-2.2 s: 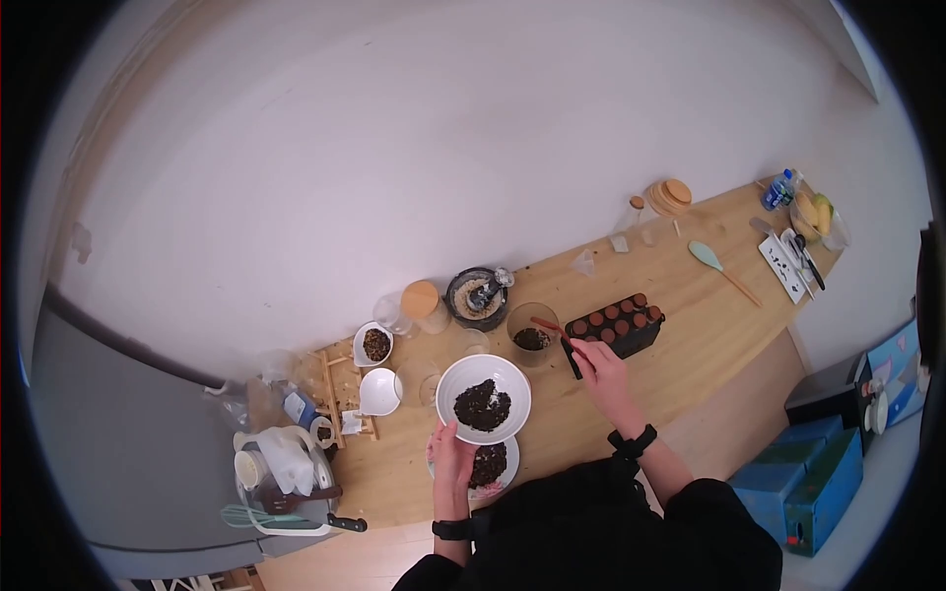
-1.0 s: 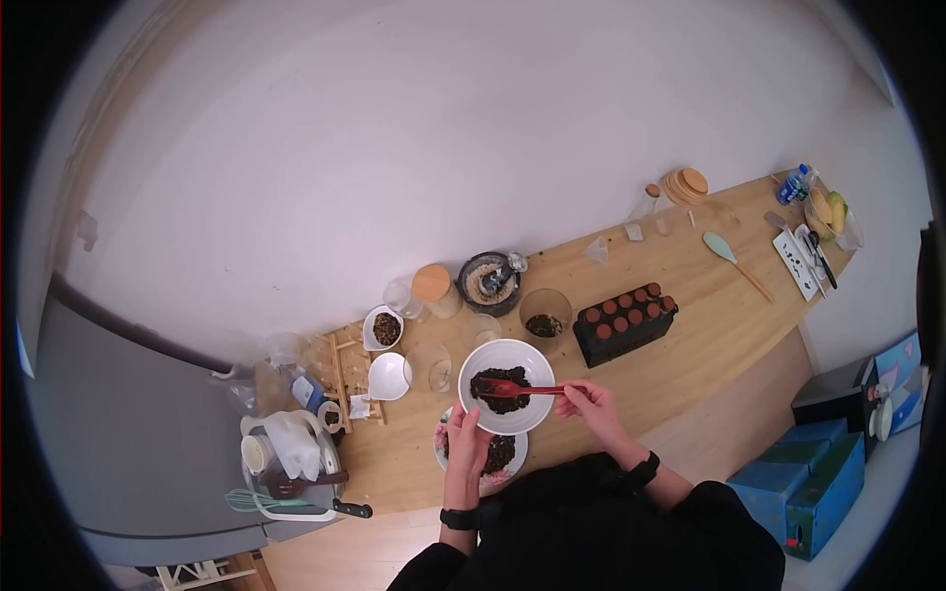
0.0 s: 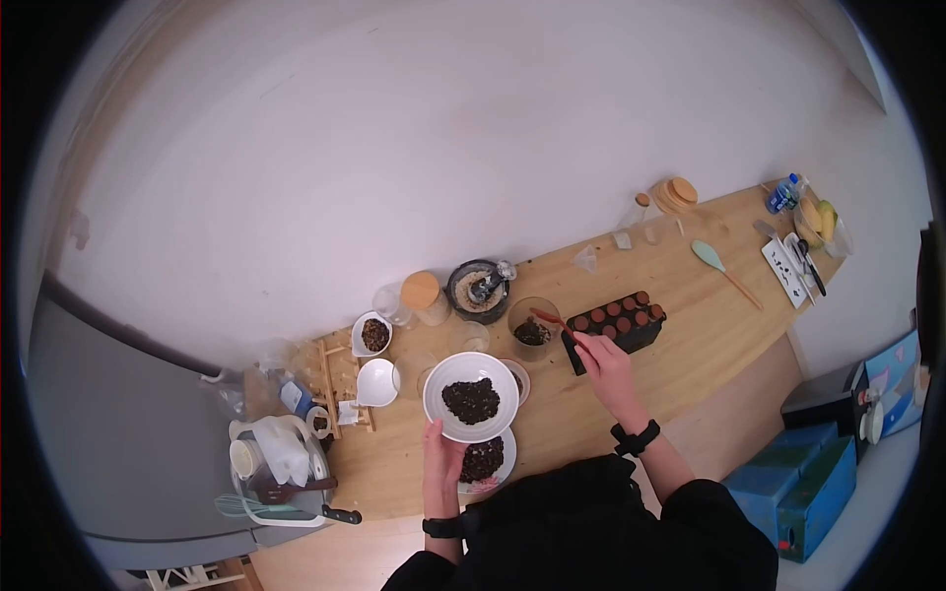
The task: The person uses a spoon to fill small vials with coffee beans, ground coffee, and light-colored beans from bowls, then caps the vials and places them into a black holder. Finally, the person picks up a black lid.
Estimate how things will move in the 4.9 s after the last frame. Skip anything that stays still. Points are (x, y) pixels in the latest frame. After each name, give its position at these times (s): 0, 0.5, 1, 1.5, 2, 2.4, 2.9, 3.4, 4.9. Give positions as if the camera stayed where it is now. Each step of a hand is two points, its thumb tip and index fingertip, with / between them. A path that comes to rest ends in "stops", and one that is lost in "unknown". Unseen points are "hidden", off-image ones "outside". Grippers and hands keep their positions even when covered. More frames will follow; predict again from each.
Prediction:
red wooden spoon: (565, 327) (519, 382) (519, 412) (522, 403) (556, 356) (558, 330) (528, 374) (516, 406) (555, 329)
right hand: (582, 347)/(583, 332) (555, 404)/(550, 388) (548, 425)/(541, 412) (555, 399)/(544, 397) (594, 358)/(583, 354) (581, 356)/(578, 340) (566, 398)/(563, 381) (550, 424)/(543, 410) (577, 353)/(574, 338)

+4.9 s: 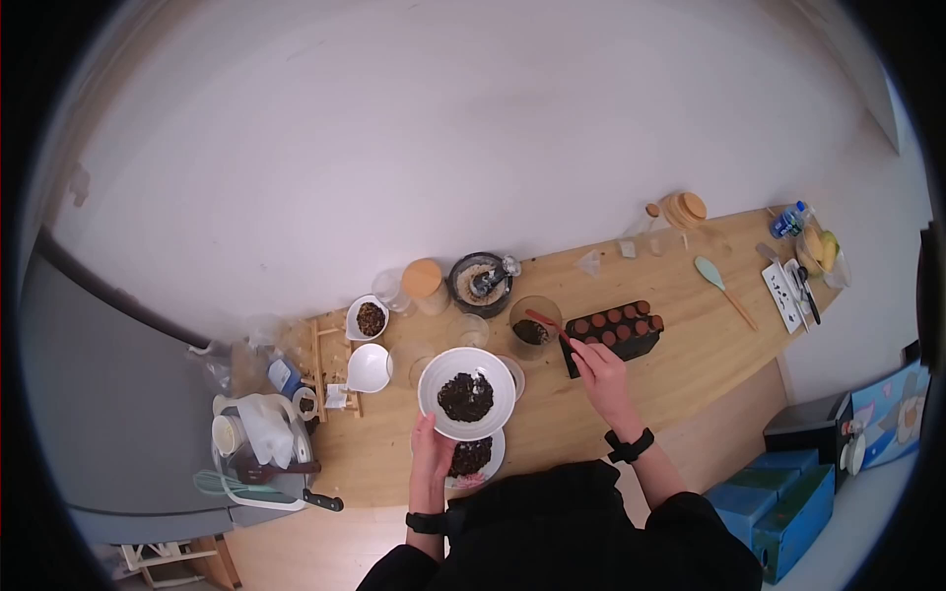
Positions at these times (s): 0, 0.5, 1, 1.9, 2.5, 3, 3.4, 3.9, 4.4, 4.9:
red wooden spoon: (559, 329) (528, 374) (513, 403) (505, 404) (563, 339) (531, 364) (514, 385) (505, 414) (502, 404) (521, 383)
left hand: (431, 411)/(438, 394) (438, 405)/(449, 391) (442, 409)/(448, 393) (453, 417)/(447, 393) (430, 414)/(433, 394) (421, 407)/(437, 394) (432, 410)/(442, 394) stops
right hand: (578, 355)/(577, 340) (562, 403)/(560, 388) (545, 427)/(540, 413) (543, 407)/(532, 402) (594, 355)/(589, 345) (569, 395)/(566, 379) (552, 413)/(547, 397) (534, 434)/(530, 419) (539, 410)/(527, 404) (560, 390)/(551, 383)

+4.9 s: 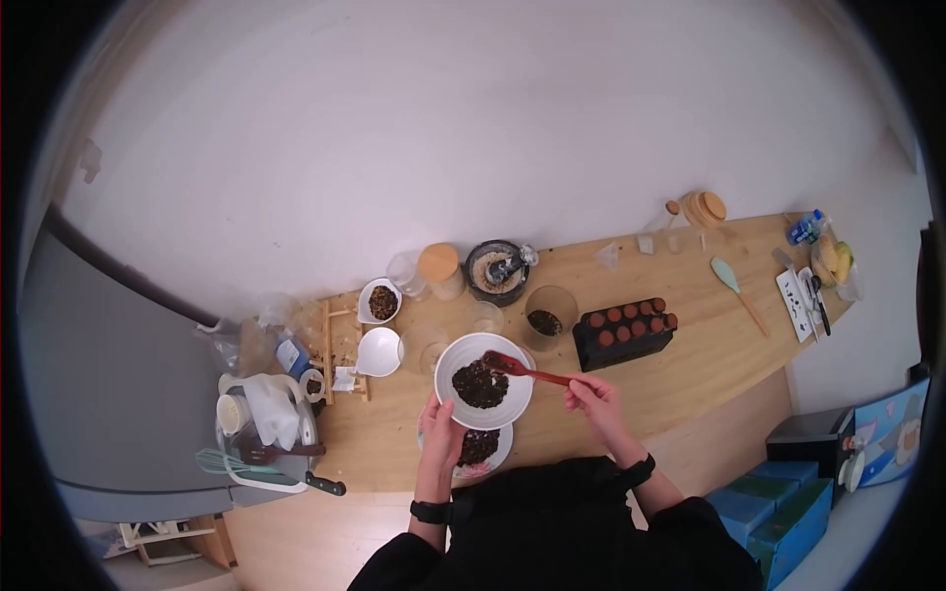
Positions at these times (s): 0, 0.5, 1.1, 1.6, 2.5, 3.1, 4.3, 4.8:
red wooden spoon: (535, 374) (578, 321) (529, 374) (518, 401) (523, 393) (575, 323) (509, 407) (506, 411)
right hand: (573, 383)/(564, 376) (598, 352)/(597, 335) (569, 405)/(566, 390) (556, 424)/(549, 411) (559, 400)/(548, 394) (600, 354)/(599, 339) (542, 433)/(537, 417) (533, 424)/(524, 412)

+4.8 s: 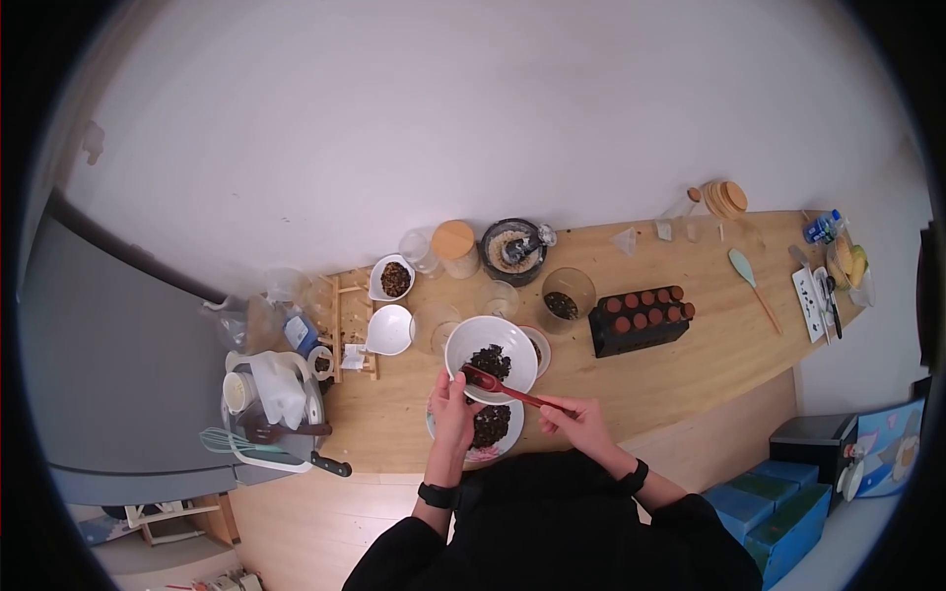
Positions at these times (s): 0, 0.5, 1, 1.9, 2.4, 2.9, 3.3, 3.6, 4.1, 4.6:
large white bowl of dark grounds: (491, 361) (488, 365) (495, 374) (494, 372) (485, 370) (480, 368) (500, 373) stops
red wooden spoon: (519, 396) (558, 362) (536, 386) (531, 371) (575, 337) (595, 310) (551, 356) (548, 367) (547, 391) (530, 375)
left hand: (459, 374)/(462, 361) (453, 381)/(453, 360) (458, 384)/(459, 363) (456, 387)/(457, 362) (446, 384)/(453, 365) (440, 383)/(452, 365) (459, 380)/(468, 363) stops
right hand: (546, 411)/(537, 398) (581, 379)/(579, 362) (565, 391)/(556, 386) (569, 377)/(559, 369) (611, 351)/(604, 342) (619, 343)/(618, 326) (587, 385)/(582, 370) (585, 397)/(577, 382) (577, 397)/(572, 388) (564, 384)/(556, 378)

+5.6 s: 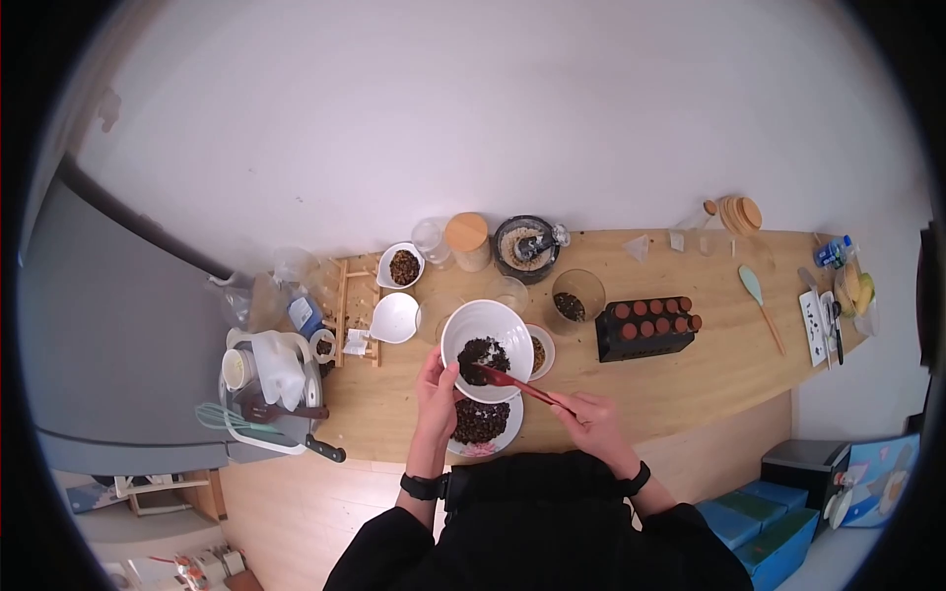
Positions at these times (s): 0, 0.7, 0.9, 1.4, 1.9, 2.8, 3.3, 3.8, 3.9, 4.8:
large white bowl of dark grounds: (486, 352) (493, 359) (494, 361) (494, 363) (503, 370) (575, 402) stops
red wooden spoon: (523, 387) (528, 366) (528, 367) (597, 328) (607, 310) (656, 362) (644, 373) (622, 388) (624, 390) (607, 397)
pink-rimmed bowl of light brown granules: (538, 353) (538, 353) (538, 353) (538, 353) (538, 353) (538, 353) (538, 353) (538, 353) (533, 352) (540, 374)
left hand: (455, 363)/(452, 342) (458, 374)/(459, 350) (452, 373)/(461, 351) (455, 375)/(462, 355) (464, 379)/(473, 361) (550, 408)/(559, 397) (540, 412)/(546, 406) (503, 359)/(501, 333) (501, 353)/(500, 332) (503, 384)/(511, 367)
right hand: (556, 407)/(551, 392) (563, 378)/(553, 370) (564, 377)/(555, 368) (627, 348)/(621, 338) (626, 342)/(625, 327) (672, 403)/(678, 389) (661, 411)/(668, 396) (639, 419)/(645, 406) (640, 423)/(646, 409) (642, 414)/(640, 403)

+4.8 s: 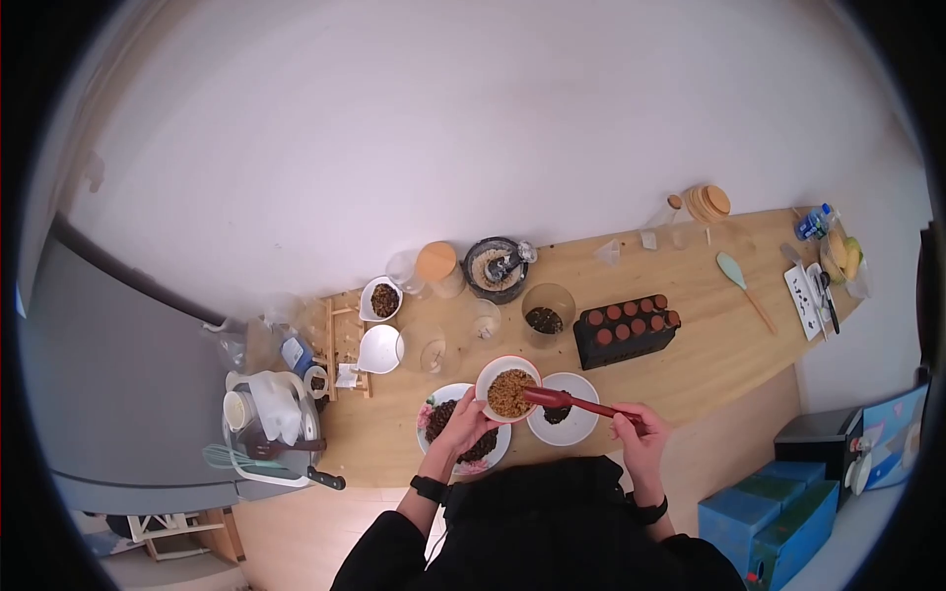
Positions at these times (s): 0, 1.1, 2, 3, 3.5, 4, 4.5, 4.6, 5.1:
red wooden spoon: (581, 403) (509, 371) (522, 316) (494, 356) (495, 333) (510, 313) (478, 348) stops
pink-rimmed bowl of light brown granules: (508, 389) (469, 365) (452, 366) (455, 361) (449, 355) (433, 359) (443, 355) stops
left hand: (486, 401)/(492, 385) (450, 383)/(443, 364) (434, 386)/(429, 367) (437, 382)/(429, 366) (428, 377)/(426, 362) (417, 381)/(413, 366) (427, 379)/(416, 363) stops
right hand: (618, 415)/(616, 406) (539, 371)/(532, 367) (548, 320)/(543, 315) (523, 351)/(514, 349) (539, 325)/(527, 325) (530, 326)/(526, 315) (509, 367)/(502, 351) (505, 368)/(500, 356) (520, 342)/(509, 341)

